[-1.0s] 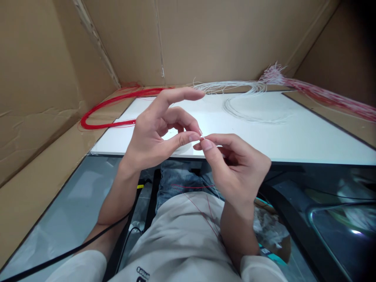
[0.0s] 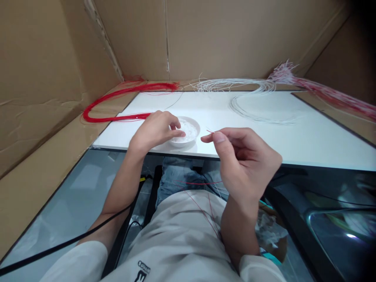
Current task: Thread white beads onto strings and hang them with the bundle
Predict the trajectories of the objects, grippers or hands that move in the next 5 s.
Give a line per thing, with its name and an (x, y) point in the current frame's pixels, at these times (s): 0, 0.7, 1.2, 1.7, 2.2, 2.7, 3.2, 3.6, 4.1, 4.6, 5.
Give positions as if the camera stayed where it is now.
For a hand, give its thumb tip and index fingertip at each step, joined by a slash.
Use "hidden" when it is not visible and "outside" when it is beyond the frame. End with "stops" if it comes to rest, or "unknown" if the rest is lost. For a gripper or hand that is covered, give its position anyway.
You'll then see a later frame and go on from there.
red and white string pair: (213, 134) (211, 131) (223, 135) (223, 135) (223, 136) (225, 135) (226, 135) (226, 134) (236, 143) (240, 138) (238, 137)
left hand: (184, 134)/(180, 133) (202, 119)/(198, 123) (221, 129)/(212, 128) (222, 128)/(213, 129) (220, 128)/(216, 133) (223, 129)/(219, 134) (223, 129)/(219, 134) (227, 131)/(226, 134) (227, 135)/(228, 140) (231, 133)/(223, 131) (232, 143)/(218, 135)
right hand: (214, 133)/(211, 139) (212, 131)/(209, 135) (225, 133)/(224, 143) (225, 134)/(224, 144) (224, 135)/(224, 144) (228, 134)/(226, 142) (228, 135)/(227, 144) (235, 130)/(226, 140) (251, 122)/(256, 128) (247, 125)/(234, 132) (234, 139)/(229, 149)

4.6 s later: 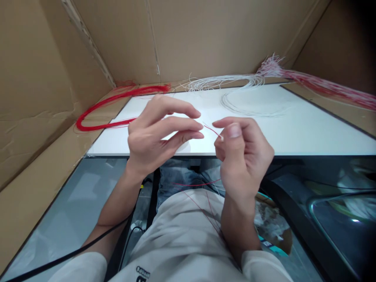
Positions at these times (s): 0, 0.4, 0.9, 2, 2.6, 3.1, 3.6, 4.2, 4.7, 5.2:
red and white string pair: (220, 136) (214, 137) (210, 148) (208, 149) (210, 148) (209, 147) (213, 151) (208, 135) (196, 132) (202, 129)
left hand: (209, 133)/(202, 131) (207, 143)/(195, 136) (214, 147)/(205, 145) (212, 152)/(210, 151) (210, 150)/(206, 146) (211, 152)/(201, 147) (207, 148)/(201, 151) (181, 126)/(175, 122) (175, 132)/(176, 135) (197, 123)/(190, 128)
right hand: (223, 124)/(214, 132) (212, 139)/(207, 149) (210, 147)/(209, 162) (207, 148)/(207, 159) (208, 147)/(209, 160) (208, 147)/(208, 160) (222, 130)/(223, 134) (212, 130)/(206, 135) (197, 130)/(198, 143) (203, 129)/(199, 137)

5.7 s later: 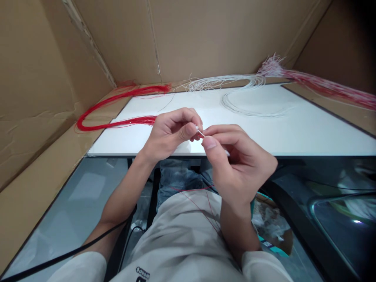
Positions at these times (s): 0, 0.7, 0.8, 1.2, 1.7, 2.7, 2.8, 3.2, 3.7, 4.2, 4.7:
red and white string pair: (203, 136) (205, 136) (205, 135) (207, 133) (207, 132) (208, 132) (208, 132) (209, 133) (209, 134) stops
small white bead: (197, 128) (201, 128) (201, 127) (201, 128) (203, 126) (202, 128) (202, 128) (203, 129) (201, 125) (194, 114) hidden
left hand: (198, 125)/(200, 136) (202, 126)/(205, 135) (203, 125)/(205, 134) (203, 127)/(205, 135) (206, 124)/(205, 132) (207, 125)/(204, 134) (207, 128)/(205, 135) (208, 132)/(204, 137) (204, 126)/(206, 134) (199, 113)/(195, 127) (181, 110)/(175, 118)
right hand: (204, 137)/(202, 147) (206, 136)/(203, 147) (206, 136)/(203, 146) (210, 133)/(206, 145) (208, 133)/(204, 144) (211, 132)/(206, 142) stops

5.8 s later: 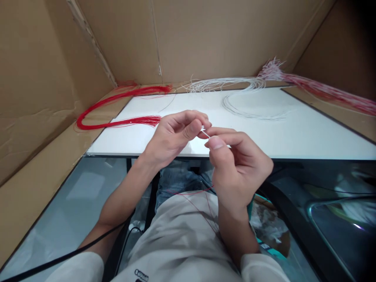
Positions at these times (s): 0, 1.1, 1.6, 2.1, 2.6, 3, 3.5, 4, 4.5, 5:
red and white string pair: (209, 137) (210, 138) (208, 140) (210, 138) (209, 138) (208, 136) (216, 144) (217, 147) (216, 149) (219, 173)
left hand: (208, 119)/(205, 132) (208, 128)/(208, 135) (209, 134)/(202, 134) (207, 138)/(207, 136) (207, 139)/(206, 136) (208, 139)/(207, 135) (207, 144)/(207, 142) (214, 149)/(215, 148) (216, 153)/(222, 151) (213, 148)/(212, 141)
right hand: (211, 137)/(205, 146) (211, 139)/(209, 150) (208, 139)/(205, 150) (212, 136)/(209, 147) (210, 136)/(207, 147) (209, 137)/(208, 148) (225, 133)/(207, 143) (225, 127)/(227, 129) (218, 129)/(218, 126) (214, 135)/(207, 142)

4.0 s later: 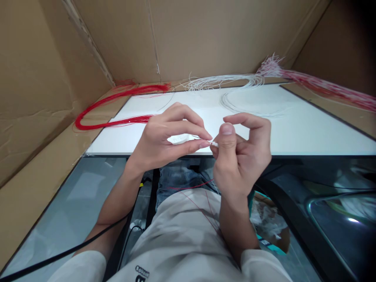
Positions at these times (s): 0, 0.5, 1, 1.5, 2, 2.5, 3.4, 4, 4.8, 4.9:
red and white string pair: (214, 144) (214, 147) (216, 170) (219, 138) (207, 143) (207, 143) (207, 145) (211, 147) (216, 140) (216, 140)
small white bead: hidden hidden hidden (190, 130) (198, 134) (200, 136) (201, 138) (203, 143) (210, 137) (211, 136)
left hand: (212, 147)/(213, 146) (214, 151)/(220, 149) (210, 146)/(209, 138) (201, 142)/(201, 138) (204, 142)/(200, 143) (204, 138)/(207, 140) (205, 140)/(208, 144) (205, 152)/(209, 146) (212, 141)/(221, 138) (212, 141)/(220, 139)
right hand: (222, 125)/(224, 126) (216, 126)/(216, 123) (211, 132)/(205, 140) (216, 141)/(206, 157) (207, 148)/(200, 166) (208, 147)/(201, 166) (207, 148)/(203, 169) (209, 147)/(202, 166) (217, 141)/(205, 160) (217, 141)/(205, 160)

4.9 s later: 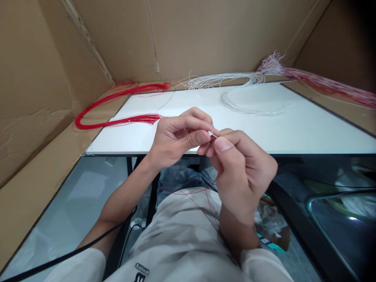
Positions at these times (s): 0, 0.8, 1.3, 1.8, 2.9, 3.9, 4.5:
red and white string pair: (216, 137) (225, 145) (222, 135) (229, 143) (229, 143) (203, 172) (199, 164)
small white bead: (210, 133) (213, 130) (217, 129) (220, 132) (227, 139) hidden hidden
left hand: (212, 138)/(220, 136) (217, 133)/(225, 134) (222, 134)/(225, 134) (225, 137)/(226, 136) (224, 134)/(221, 137) (211, 126)/(206, 133) (204, 118)/(195, 126)
right hand: (217, 138)/(204, 158) (232, 135)/(207, 156) (231, 131)/(214, 158) (247, 122)/(254, 132) (246, 120)/(256, 128) (206, 132)/(200, 141) (195, 121)/(191, 136)

